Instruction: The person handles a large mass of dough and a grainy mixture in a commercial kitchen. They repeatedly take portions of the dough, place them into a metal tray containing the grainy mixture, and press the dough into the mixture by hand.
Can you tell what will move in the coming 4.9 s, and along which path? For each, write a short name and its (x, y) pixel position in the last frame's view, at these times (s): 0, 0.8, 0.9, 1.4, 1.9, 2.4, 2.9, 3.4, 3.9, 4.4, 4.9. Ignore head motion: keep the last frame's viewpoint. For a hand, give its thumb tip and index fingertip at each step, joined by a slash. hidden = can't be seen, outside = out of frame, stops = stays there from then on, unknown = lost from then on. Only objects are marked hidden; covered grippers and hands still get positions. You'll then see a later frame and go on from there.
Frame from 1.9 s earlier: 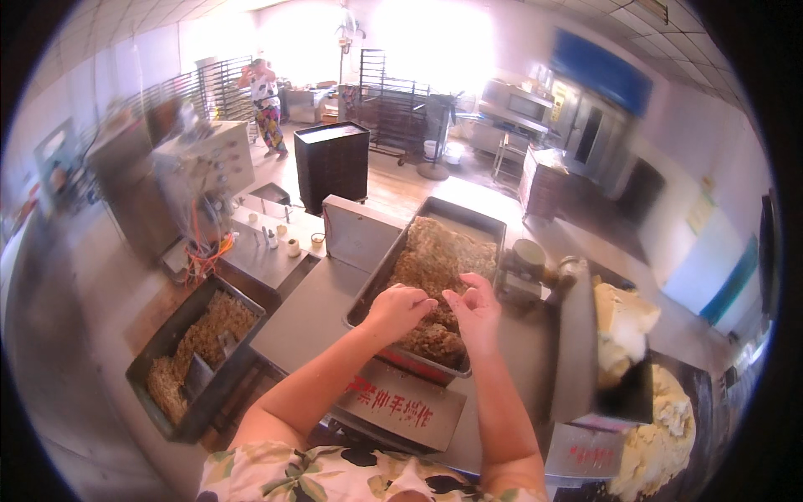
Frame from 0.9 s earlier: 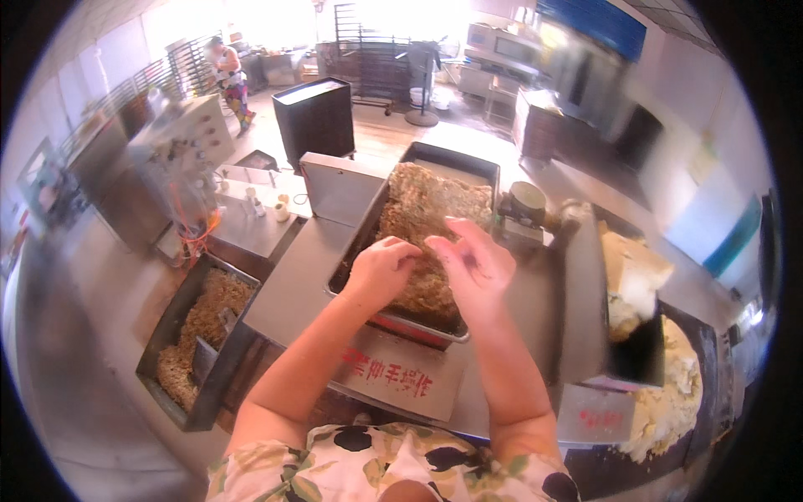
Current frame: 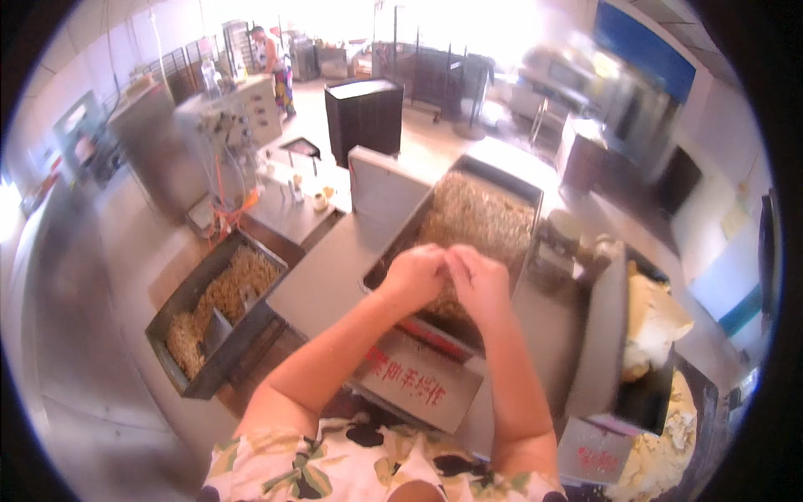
brown grainy filling mixture: (470, 232) (470, 232) (470, 232) (470, 232) (470, 232) (468, 243) (464, 244) stops
left hand: (447, 268)/(446, 264) (446, 272)/(456, 266) (444, 268)/(452, 261) (435, 259)/(444, 251) (428, 248)/(434, 235) (423, 242)/(429, 234) (417, 239)/(424, 232) (411, 239)/(416, 223) (412, 241)/(417, 227) stops
right hand: (450, 257)/(453, 252) (465, 254)/(462, 246) (462, 255)/(457, 246) (452, 267)/(449, 258) (438, 281)/(440, 281) (476, 149)/(482, 159) (452, 178)/(458, 182) (440, 299)/(433, 288) (499, 186)/(502, 198) (445, 287)/(465, 259) (487, 307)/(470, 285)

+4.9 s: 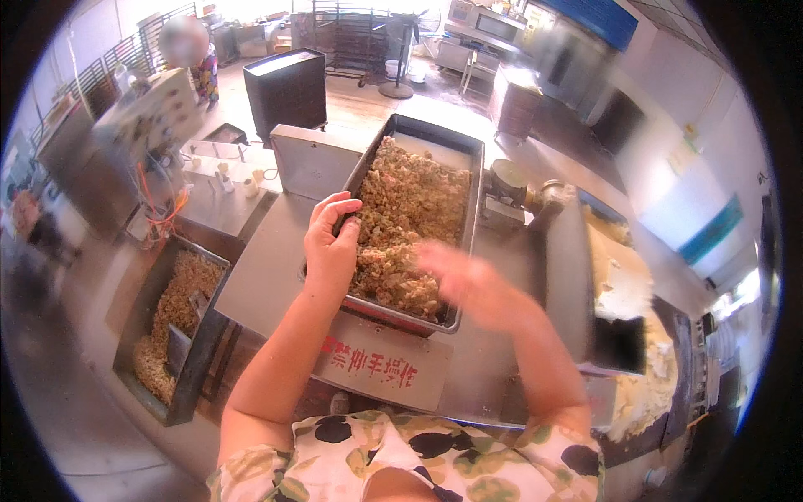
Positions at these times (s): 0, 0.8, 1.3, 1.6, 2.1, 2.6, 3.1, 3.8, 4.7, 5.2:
brown grainy filling mixture: (406, 226) (427, 214) (408, 201) stops
left hand: (352, 221)/(358, 207) (362, 219)/(365, 208) (373, 215)/(374, 205) (386, 222)/(389, 218) (399, 238)/(400, 231) (410, 243)/(412, 232) (411, 241)/(413, 233) (407, 233)/(408, 224) (64, 342)/(49, 345) (194, 403)/(192, 402)
right hand: (443, 283)/(420, 257) (438, 144)/(437, 144) (430, 227)/(423, 220) (419, 270)/(413, 263) (414, 279)/(408, 263) (421, 275)/(413, 258) (421, 282)/(413, 259) (419, 283)/(414, 264) (401, 255)/(422, 268) (409, 267)/(431, 287)

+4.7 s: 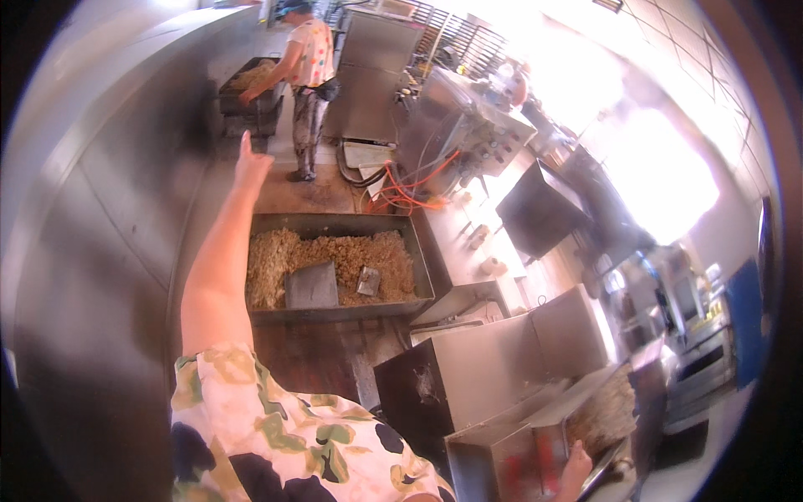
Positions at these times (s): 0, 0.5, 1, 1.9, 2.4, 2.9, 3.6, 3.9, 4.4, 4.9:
left hand: (270, 165)/(248, 138) (279, 330)/(276, 325) (316, 319)/(314, 313) (374, 331)/(372, 321) (358, 331)/(355, 322) (345, 333)/(342, 324) (301, 342)/(299, 336) (290, 339)/(289, 332) (297, 340)/(296, 332) (296, 340)/(296, 333)

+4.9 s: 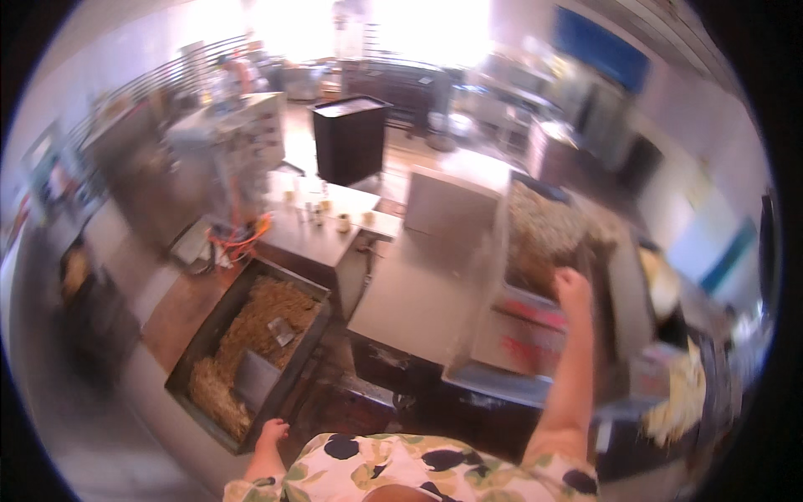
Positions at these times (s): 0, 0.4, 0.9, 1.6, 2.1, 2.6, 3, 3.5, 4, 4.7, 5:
left hand: (290, 424)/(285, 419) (288, 424)/(284, 417) (292, 420)/(290, 413) (300, 419)/(294, 413) (294, 421)/(290, 415) (299, 353)/(299, 348) (419, 295)/(421, 288) (452, 284)/(455, 282) (442, 264)/(443, 264) (562, 236)/(561, 231) (561, 258)/(562, 256)
right hand: (560, 277)/(558, 276) (558, 277)/(554, 277) (556, 272)/(556, 288) (566, 273)/(568, 293) (559, 274)/(562, 290) (555, 278)/(561, 295) (559, 275)/(563, 294) (561, 276)/(565, 293) (560, 273)/(566, 291) (561, 270)/(563, 282) (560, 272)/(570, 265)

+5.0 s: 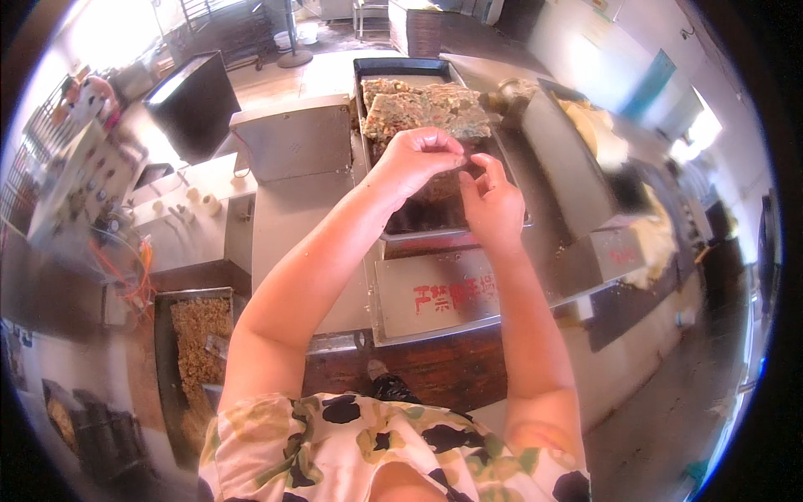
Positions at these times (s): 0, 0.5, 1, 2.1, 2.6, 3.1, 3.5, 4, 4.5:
left hand: (459, 159)/(459, 154) (458, 171)/(459, 165) (443, 177)/(447, 187) (356, 223)/(352, 220) (403, 151)/(400, 151) (478, 173)/(470, 170) (474, 169)/(471, 170) (479, 180)/(476, 177) (477, 186)/(478, 182)
right hand: (465, 176)/(475, 161) (468, 177)/(469, 171) (472, 176)/(476, 173) (479, 175)/(481, 173) (482, 173)/(482, 172) (480, 174)/(476, 174) (483, 172)/(477, 177) (487, 175)/(477, 176) (487, 178)/(479, 185)

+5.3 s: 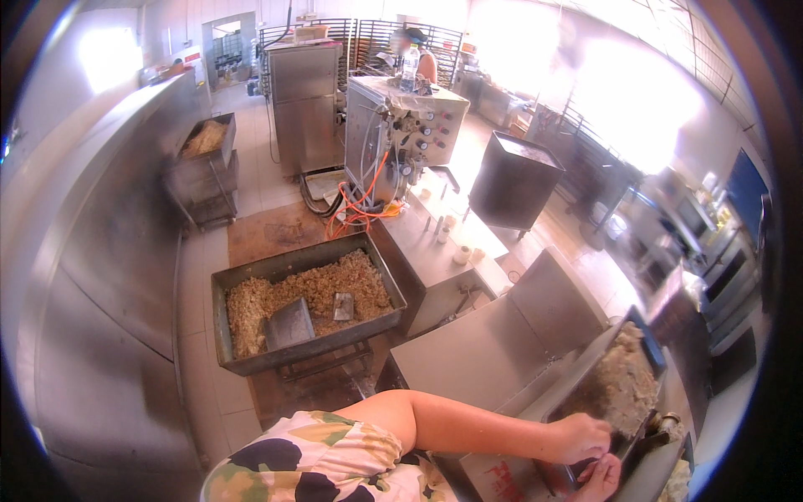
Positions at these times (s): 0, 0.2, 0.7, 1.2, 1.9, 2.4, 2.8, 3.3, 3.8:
left hand: (596, 458)/(597, 452) (597, 458)/(598, 451) (577, 449)/(572, 451) outside outside outside outside unknown
right hand: (606, 458)/(600, 456) (607, 457)/(599, 457) (602, 458)/(597, 456) (602, 455)/(596, 455) (609, 448)/(604, 448) (519, 486)/(538, 482) outside outside unknown

